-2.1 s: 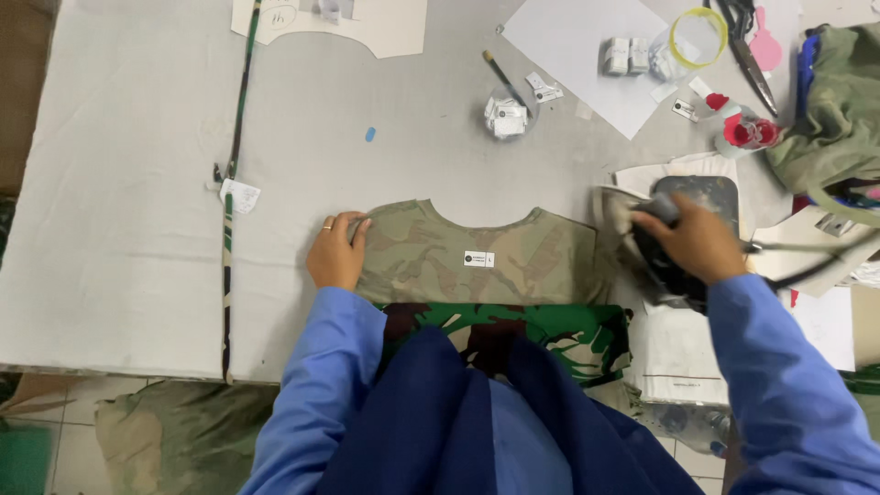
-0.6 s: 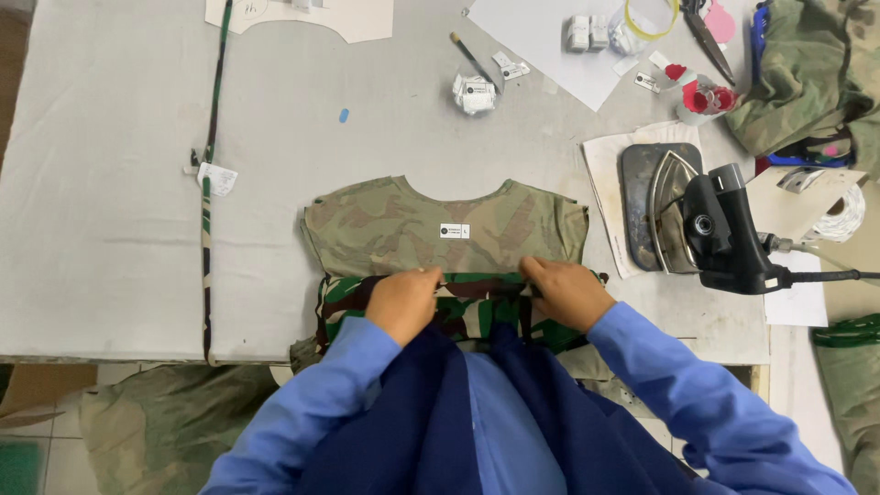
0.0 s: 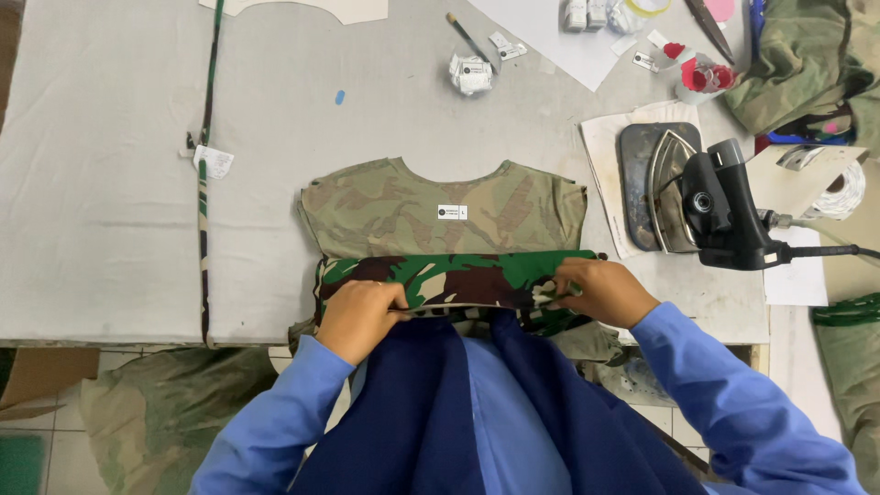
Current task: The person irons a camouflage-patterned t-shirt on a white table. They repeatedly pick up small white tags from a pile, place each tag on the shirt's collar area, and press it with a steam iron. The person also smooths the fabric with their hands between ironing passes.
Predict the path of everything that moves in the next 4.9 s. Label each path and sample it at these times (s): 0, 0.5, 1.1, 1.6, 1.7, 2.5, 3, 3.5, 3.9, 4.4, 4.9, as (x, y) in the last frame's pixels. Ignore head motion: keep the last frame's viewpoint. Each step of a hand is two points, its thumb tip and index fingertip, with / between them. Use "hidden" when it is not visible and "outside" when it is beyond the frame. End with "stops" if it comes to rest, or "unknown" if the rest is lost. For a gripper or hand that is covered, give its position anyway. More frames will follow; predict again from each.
camouflage shirt panel: (461, 281) (468, 260) (457, 218) (446, 209) stops
small white tag: hidden hidden hidden hidden hidden hidden (475, 71) (452, 215) (445, 208) stops
left hand: (406, 315)/(404, 307) (408, 261)/(412, 259) (363, 184)/(353, 178) (425, 231)/(413, 205) (433, 238)/(421, 222) (362, 285)/(356, 288) (391, 195)/(367, 160) (405, 210)/(399, 177) (425, 212)/(373, 171) (425, 213)/(371, 166) (397, 198)/(357, 167)
right hand: (556, 300)/(560, 291) (546, 269)/(541, 237) (539, 174)/(546, 174) (475, 239)/(494, 223) (491, 240)/(506, 235) (552, 278)/(550, 280) (482, 83)/(480, 69) (460, 225)/(466, 220) (457, 213)/(483, 202) (458, 213)/(481, 201) (575, 164)/(608, 150)

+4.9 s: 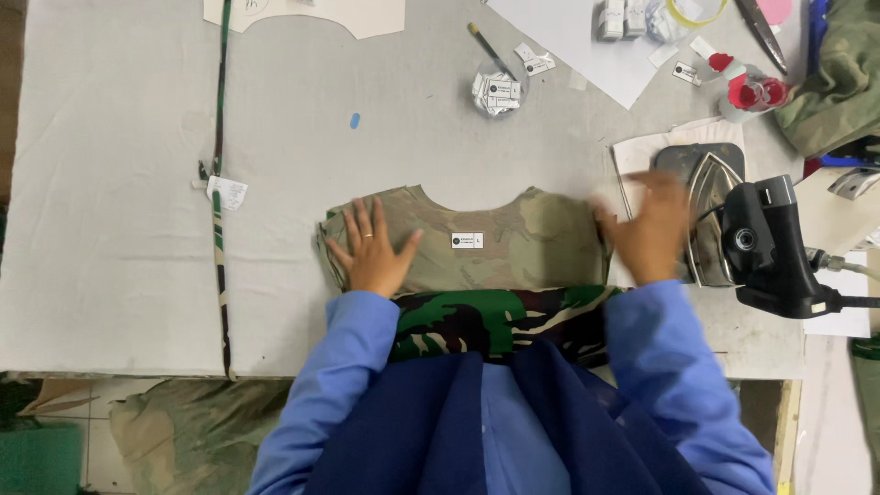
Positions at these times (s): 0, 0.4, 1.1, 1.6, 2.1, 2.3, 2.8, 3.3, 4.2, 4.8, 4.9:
black steam iron: (751, 237) (700, 223) (655, 234) (742, 242) stops
camouflage shirt panel: (481, 322) (481, 322) (481, 322) (481, 322) (476, 311) (468, 268) (468, 254) stops
left hand: (417, 233)/(374, 198) (369, 223)/(350, 196) (362, 265)/(362, 257) (451, 296)/(454, 285) (409, 304)/(407, 310) (381, 261)/(377, 251) (380, 219)/(364, 218) (434, 261)/(426, 225) (419, 238)/(396, 200) (442, 250)/(390, 206) (445, 249)/(387, 204)
right hand: (608, 199)/(645, 185) (681, 193)/(717, 182) (631, 202)/(662, 186) (537, 296)/(547, 269) (525, 327)/(524, 304) (579, 264)/(572, 251) (554, 204)/(559, 199) (523, 229)/(540, 197) (473, 236)/(478, 234) (481, 250)/(508, 235) (480, 252)/(507, 236)

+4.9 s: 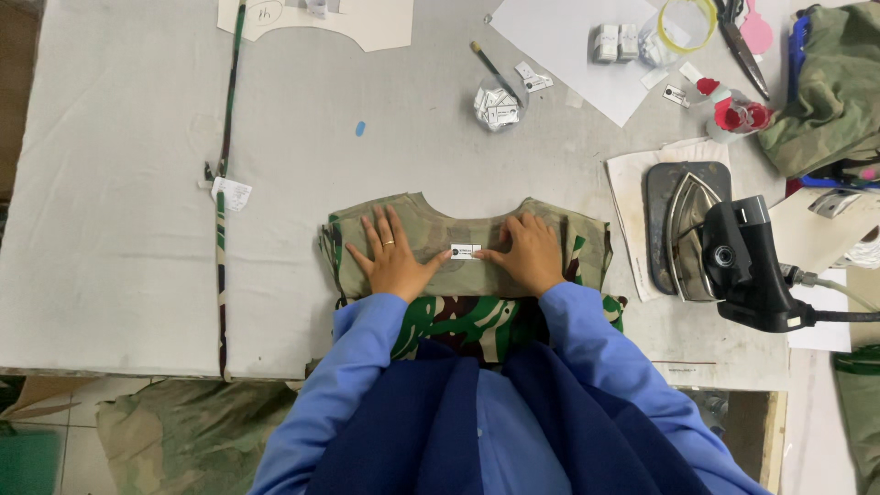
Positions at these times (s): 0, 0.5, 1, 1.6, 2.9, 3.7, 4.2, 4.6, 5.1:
black steam iron: (729, 254) (729, 254) (729, 254) (729, 254) (481, 243) (729, 233) stops
left hand: (446, 254)/(391, 208) (454, 256)/(394, 206) (450, 255)/(395, 206) (453, 255)/(396, 205) (334, 221)/(331, 201) (377, 253)/(364, 231) (465, 356)/(460, 344) (467, 333)/(459, 327) (460, 321)/(457, 309)
right hand: (480, 258)/(507, 244) (482, 259)/(511, 245) (480, 258)/(511, 245) (482, 257)/(511, 245) (438, 273)/(433, 235) (670, 191)/(714, 162) (483, 347)/(493, 340) (484, 343)/(491, 332) (489, 334)/(495, 315)

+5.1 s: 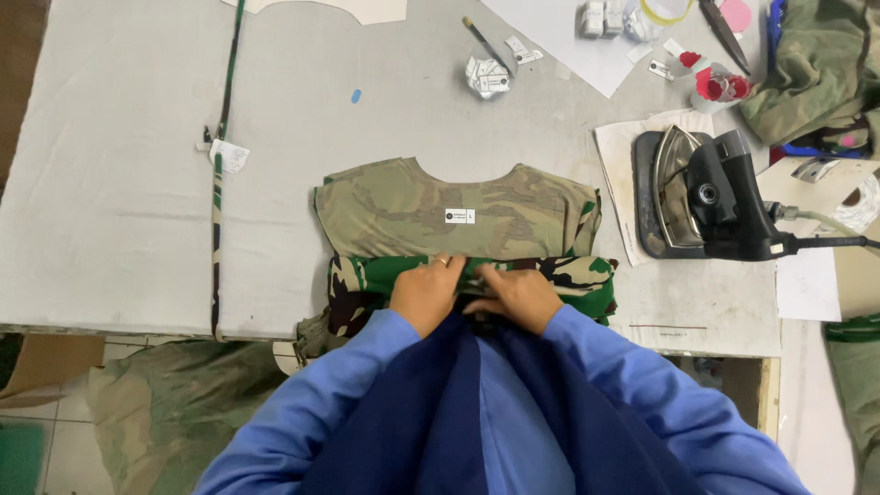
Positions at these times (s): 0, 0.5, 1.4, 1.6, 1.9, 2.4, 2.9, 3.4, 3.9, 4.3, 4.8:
camouflage shirt panel: (470, 276) (465, 226) (458, 221) stops
small white tag: hidden hidden hidden hidden hidden hidden hidden (485, 71) (463, 217) stops
left hand: (454, 281)/(451, 269) (386, 190)/(370, 189) (397, 202)/(367, 169) (397, 203)/(369, 169) (469, 231)/(478, 203) (552, 327)/(545, 359) (542, 326)/(546, 341) (509, 239)/(509, 239) (452, 217)/(425, 188) (450, 216)/(398, 170) (447, 217)/(398, 169)
right hand: (483, 296)/(489, 276) (555, 195)/(560, 192) (526, 103)/(532, 88) (498, 93)/(501, 77) (498, 86)/(501, 73) (494, 92)/(497, 88) (489, 87)/(490, 83) (485, 73)/(489, 62) (473, 221)/(478, 210) (476, 218)/(506, 209) (476, 222)/(504, 210)

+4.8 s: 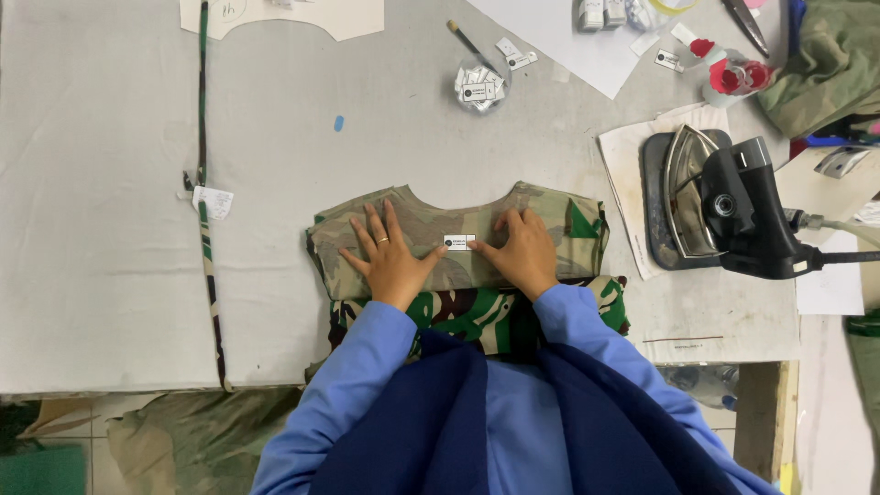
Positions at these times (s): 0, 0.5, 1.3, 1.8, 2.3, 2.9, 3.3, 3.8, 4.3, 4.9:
black steam iron: (729, 205) (724, 198) (650, 213) (730, 217) stops
camouflage shirt panel: (474, 319) (474, 319) (474, 319) (474, 319) (473, 312) (461, 249) stops
small white tag: hidden hidden hidden hidden hidden hidden hidden (477, 85) (459, 240) (460, 243)
left hand: (442, 249)/(386, 202) (361, 225)/(341, 205) (334, 220)/(324, 210) (391, 247)/(385, 231) (443, 306)/(442, 298) (378, 217)/(362, 215) (410, 243)/(411, 211) (407, 236)/(377, 201) (439, 247)/(386, 209) (446, 248)/(383, 201)
right hand: (473, 249)/(502, 233) (716, 151)/(750, 136) (622, 184)/(642, 158) (562, 253)/(577, 216) (497, 325)/(496, 299) (539, 205)/(551, 200) (515, 188)/(521, 174) (485, 97)/(488, 87) (474, 247)/(499, 233) (477, 249)/(500, 230)

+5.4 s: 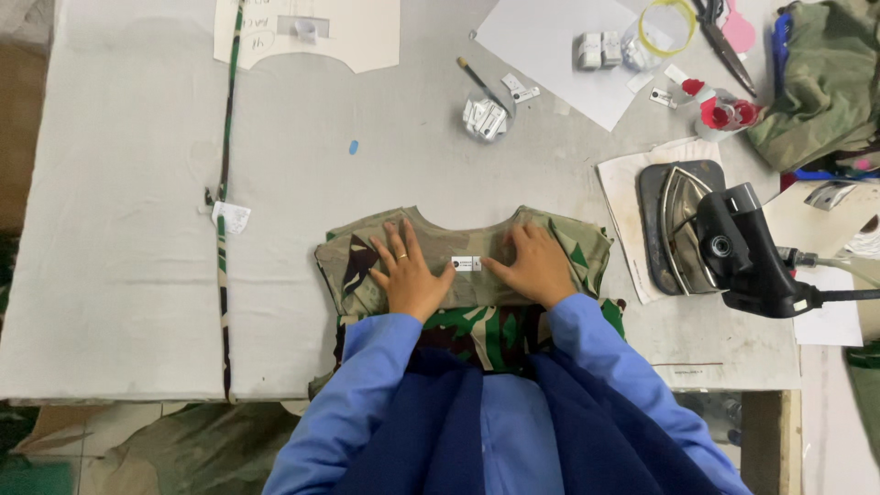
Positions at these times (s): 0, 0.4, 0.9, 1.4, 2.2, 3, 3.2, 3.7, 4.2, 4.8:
black steam iron: (726, 245) (716, 234) (449, 272) (703, 236) (725, 246) stops
camouflage shirt panel: (478, 337) (478, 337) (478, 337) (478, 337) (482, 337) (467, 273) (465, 271) (452, 259) stops
small white tag: hidden hidden hidden hidden hidden hidden hidden hidden (496, 112) (490, 272)
left hand: (451, 270)/(404, 224) (380, 252)/(360, 219) (322, 234)/(325, 216) (297, 277)/(304, 266) (484, 357)/(472, 339) (399, 237)/(386, 233) (376, 243)/(375, 232) (417, 255)/(386, 228) (429, 255)/(420, 234) (480, 282)/(478, 255)
right hand: (490, 265)/(514, 249) (715, 194)/(746, 198) (414, 297)/(419, 257) (682, 196)/(718, 196) (492, 344)/(497, 340) (547, 227)/(555, 223) (548, 221)/(552, 216) (488, 128)/(495, 109) (497, 123)/(501, 102) (480, 275)/(488, 262)

